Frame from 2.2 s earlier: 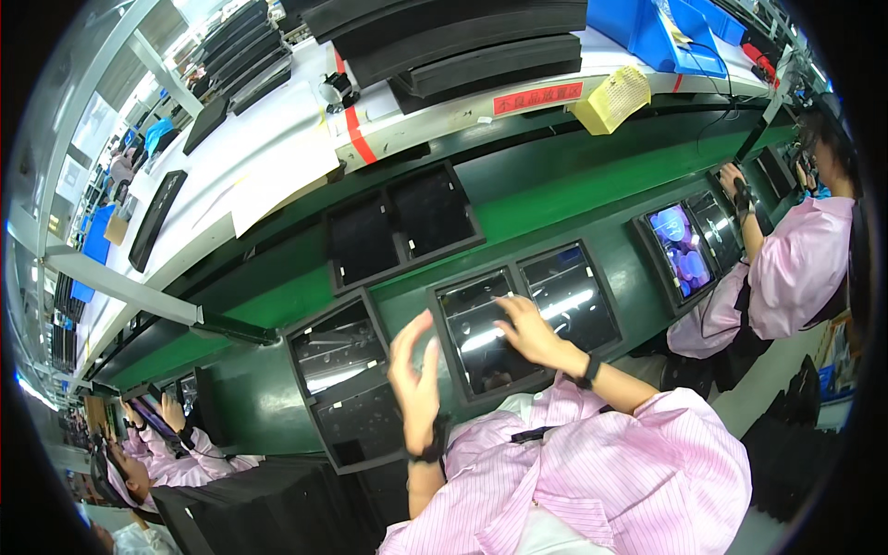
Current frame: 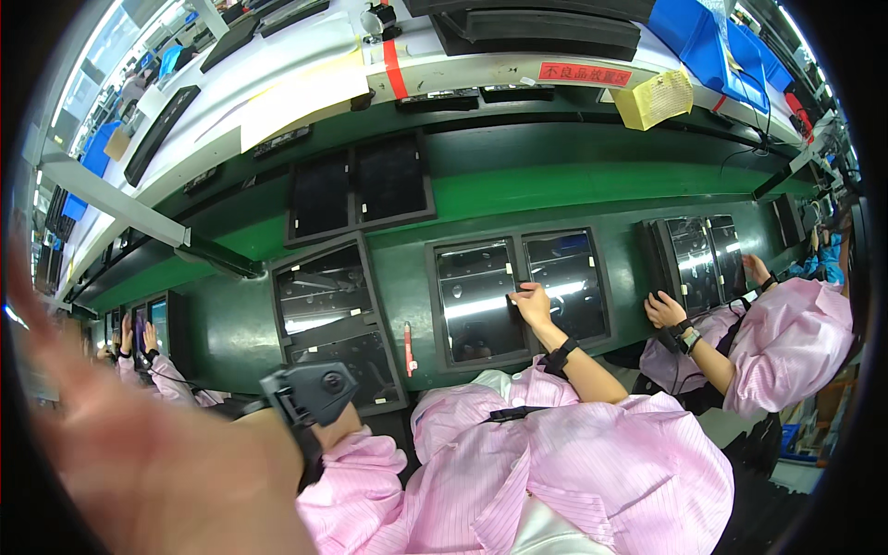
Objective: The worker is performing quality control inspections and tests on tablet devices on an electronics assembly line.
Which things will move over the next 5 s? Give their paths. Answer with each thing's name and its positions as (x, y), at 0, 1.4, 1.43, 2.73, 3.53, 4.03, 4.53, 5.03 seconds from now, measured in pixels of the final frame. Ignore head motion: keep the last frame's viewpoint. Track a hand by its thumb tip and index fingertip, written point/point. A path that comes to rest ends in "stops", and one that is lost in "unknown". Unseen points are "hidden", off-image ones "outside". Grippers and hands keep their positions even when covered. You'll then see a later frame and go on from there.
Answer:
dark grey tablet with clear protective film: (479, 301) (515, 226) (514, 225) (507, 290) (533, 261) (539, 268) (533, 263) (516, 275)
right hand: (509, 294)/(524, 286) (563, 250)/(558, 226) (553, 266)/(552, 238) (553, 252)/(558, 213) (582, 207)/(566, 203) (576, 211)/(553, 204) (589, 210)/(562, 204) (578, 213)/(546, 211)

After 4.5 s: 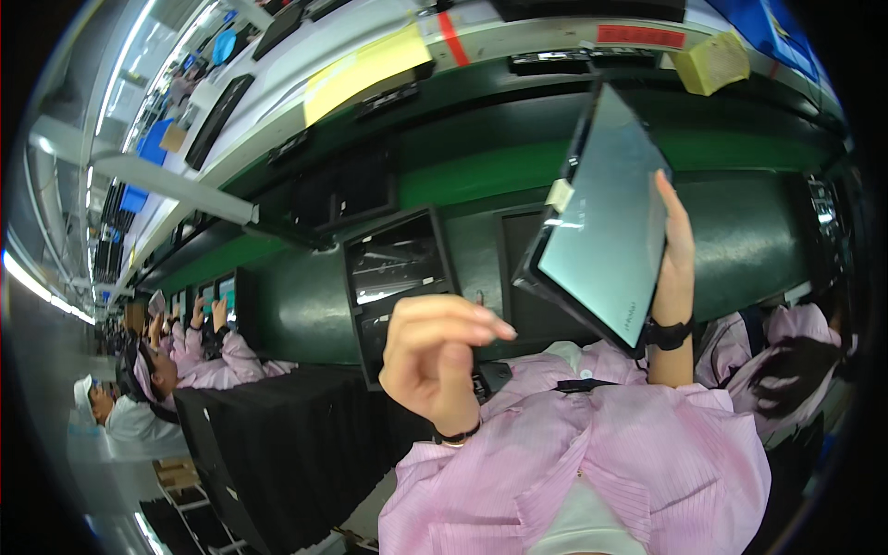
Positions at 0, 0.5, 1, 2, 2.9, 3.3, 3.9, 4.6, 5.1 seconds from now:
dark grey tablet with clear protective film: (604, 222) (599, 228) (598, 226) (591, 241) (598, 246) (600, 248) (604, 252) (610, 320) (604, 343)
left hand: (457, 342)/(464, 308) (505, 404)/(482, 380) (483, 404)/(464, 406) (547, 313)/(506, 251) (539, 320)/(481, 252) (497, 319)/(501, 283) (497, 338)/(532, 319) (508, 458)/(545, 401) (508, 499)/(538, 457)
right hand: (656, 174)/(630, 168) (647, 177)/(615, 175) (651, 177)/(624, 176) (640, 192)/(616, 186) (648, 194)/(625, 188) (656, 197)/(635, 189) (671, 201)/(658, 183) (669, 216)/(658, 208) (669, 236)/(653, 223)

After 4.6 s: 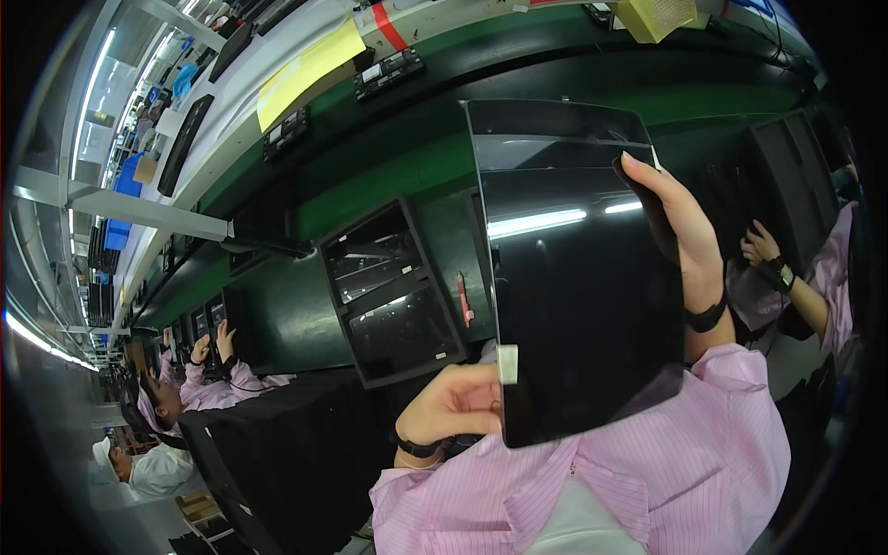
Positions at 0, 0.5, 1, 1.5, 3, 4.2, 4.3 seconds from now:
dark grey tablet with clear protective film: (580, 271) (577, 294) (566, 249) (549, 252) (619, 240) (652, 223) (648, 223)
left hand: (497, 430)/(527, 366) (504, 474)/(529, 426) (492, 299)/(475, 331) (466, 236)/(481, 274) (607, 275)/(600, 286) (475, 211)/(476, 235) (475, 208)/(476, 231)
right hand: (628, 158)/(616, 153) (629, 176)/(611, 167) (632, 160)/(614, 138) (600, 167)/(580, 165) (568, 111)/(583, 175) (617, 130)/(621, 172) (613, 126)/(620, 168)

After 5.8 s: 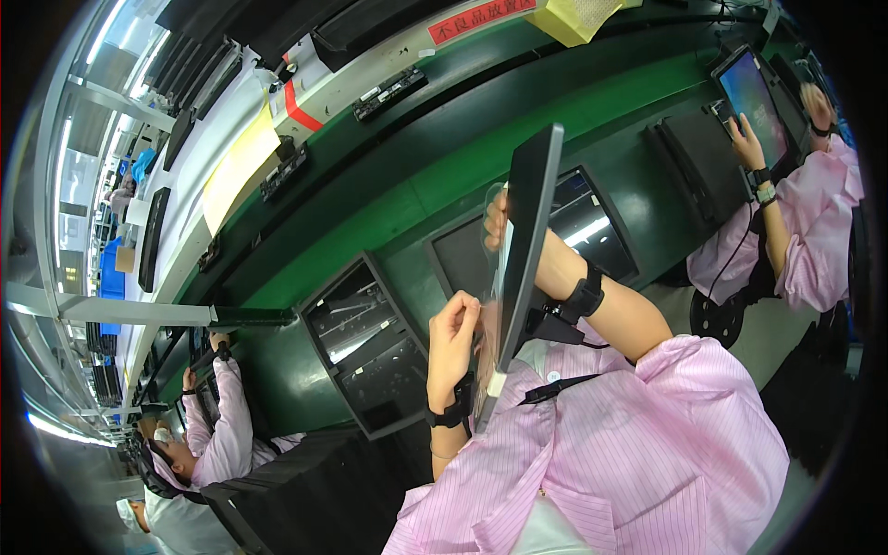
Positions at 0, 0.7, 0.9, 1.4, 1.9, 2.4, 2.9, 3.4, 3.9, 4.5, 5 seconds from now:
dark grey tablet with clear protective film: (516, 271) (529, 273) (529, 288) (535, 322) (506, 367) (533, 271) (502, 306) (501, 312) (500, 317) (523, 301) (499, 288)
left hand: (474, 303)/(480, 314) (420, 299)/(431, 304) (377, 333)/(396, 341) (417, 439)/(489, 391) (496, 326)/(498, 338) (500, 388)/(467, 358) (438, 270)/(456, 286) (406, 233)/(426, 255) (410, 231)/(427, 249) (393, 242)/(405, 268) (460, 329)/(472, 343)
right hand: (502, 189)/(509, 204) (514, 169)/(513, 202) (527, 156)/(511, 204) (572, 156)/(552, 230) (540, 235)/(533, 286) (516, 162)/(512, 204) (470, 208)/(466, 235) (458, 249)/(445, 265) (456, 258)/(453, 269) (473, 231)/(474, 248) (528, 165)/(515, 214)

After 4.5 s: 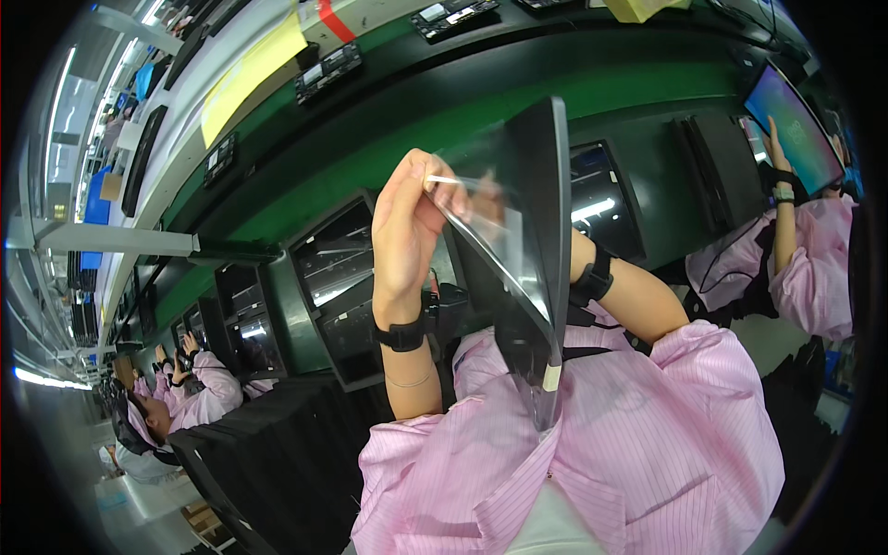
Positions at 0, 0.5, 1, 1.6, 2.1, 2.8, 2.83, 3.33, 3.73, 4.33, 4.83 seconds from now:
dark grey tablet with clear protective film: (537, 257) (525, 232) (516, 278) (522, 264) (528, 273) (542, 262) (544, 262) (559, 266) (627, 283) (590, 265) (610, 205)
left hand: (421, 159)/(430, 191) (489, 265)/(495, 285) (353, 36)/(334, 25) outside outside outside outside (549, 248)/(538, 247) (610, 193)/(607, 216) (598, 261)/(583, 252) (562, 307)/(560, 296)
right hand: (494, 175)/(493, 192) (567, 116)/(545, 164) (559, 165)/(547, 213) (563, 166)/(552, 209) (572, 174)/(556, 217) (600, 156)/(578, 201) (606, 155)/(582, 200) (608, 176)/(598, 216) (636, 130)/(621, 205) (624, 108)/(603, 179) (639, 86)/(625, 134)

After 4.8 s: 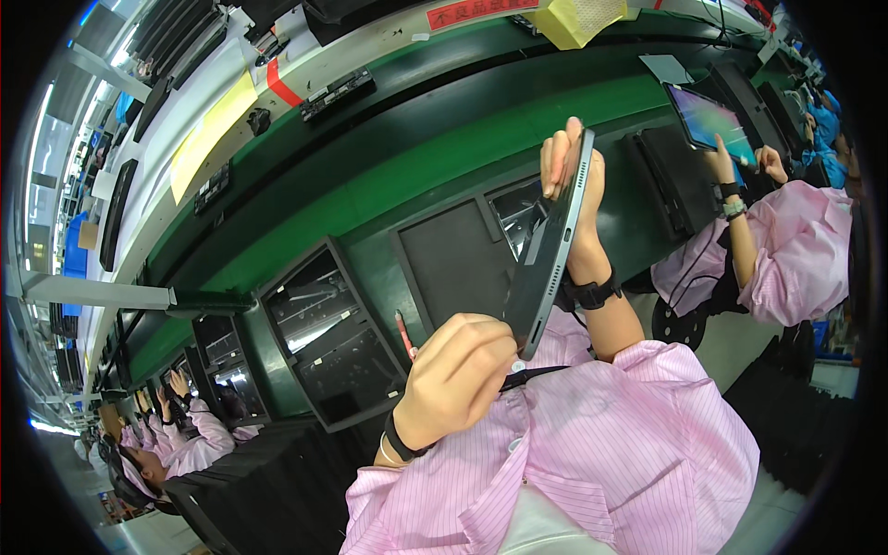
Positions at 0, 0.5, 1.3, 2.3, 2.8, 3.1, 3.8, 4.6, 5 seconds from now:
dark grey tablet with clear protective film: (549, 250) (583, 265) (571, 266) (476, 300) (482, 249) (399, 286) (360, 300) (412, 342) (409, 318)
left hand: (510, 351)/(504, 342) (412, 254)/(422, 267) (373, 249)/(390, 265) (469, 250)/(468, 269) (388, 306)/(414, 251) (261, 310)/(343, 279) (204, 294)/(255, 274) (235, 258)/(300, 278) (238, 246)/(304, 260)
right hand: (578, 122)/(566, 172) (552, 125)/(575, 188) (528, 127)/(551, 181) (511, 179)/(502, 224) (469, 185)/(484, 216) (393, 288)/(408, 276) (485, 332)/(478, 299) (419, 169)/(418, 188) (421, 165)/(420, 184)

